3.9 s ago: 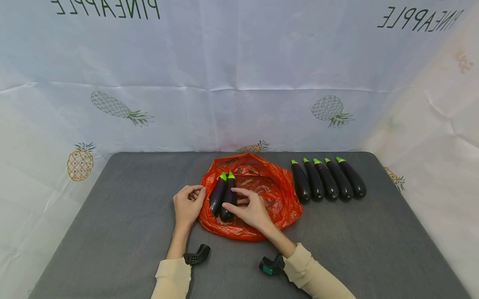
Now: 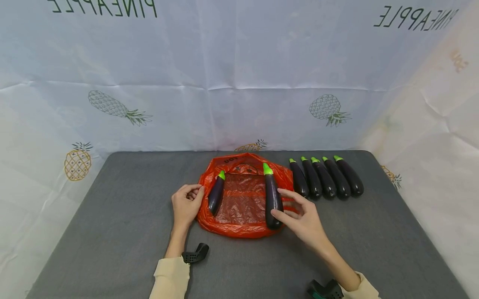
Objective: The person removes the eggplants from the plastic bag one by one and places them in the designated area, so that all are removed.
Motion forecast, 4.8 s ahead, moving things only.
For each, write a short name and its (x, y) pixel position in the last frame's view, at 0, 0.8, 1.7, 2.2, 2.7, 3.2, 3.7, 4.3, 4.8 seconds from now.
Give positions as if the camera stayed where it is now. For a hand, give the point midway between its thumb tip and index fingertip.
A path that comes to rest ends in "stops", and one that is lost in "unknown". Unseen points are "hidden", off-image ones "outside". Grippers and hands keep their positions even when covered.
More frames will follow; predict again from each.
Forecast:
dark purple eggplant: (272, 199) (302, 218) (318, 233) stops
right hand: (276, 203) (305, 221) (321, 235) (322, 234) (322, 231) (321, 231) (323, 224) (307, 213) (287, 207)

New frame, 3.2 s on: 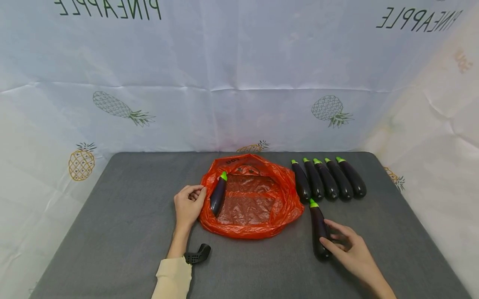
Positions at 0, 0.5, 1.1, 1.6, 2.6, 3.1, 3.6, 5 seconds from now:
right hand: (324, 232) (325, 226) (309, 214) (289, 208) (256, 193) (240, 195) (228, 198) (211, 196)

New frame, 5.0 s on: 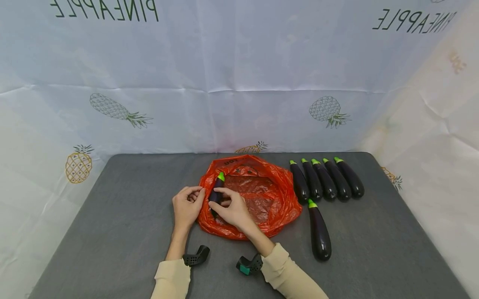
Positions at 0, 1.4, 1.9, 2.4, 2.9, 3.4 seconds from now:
dark purple eggplant: (216, 194) (225, 194) (229, 191) (235, 194) (242, 200) (253, 203)
right hand: (210, 198) (223, 193) (228, 193) (234, 196) (240, 204) (252, 207)

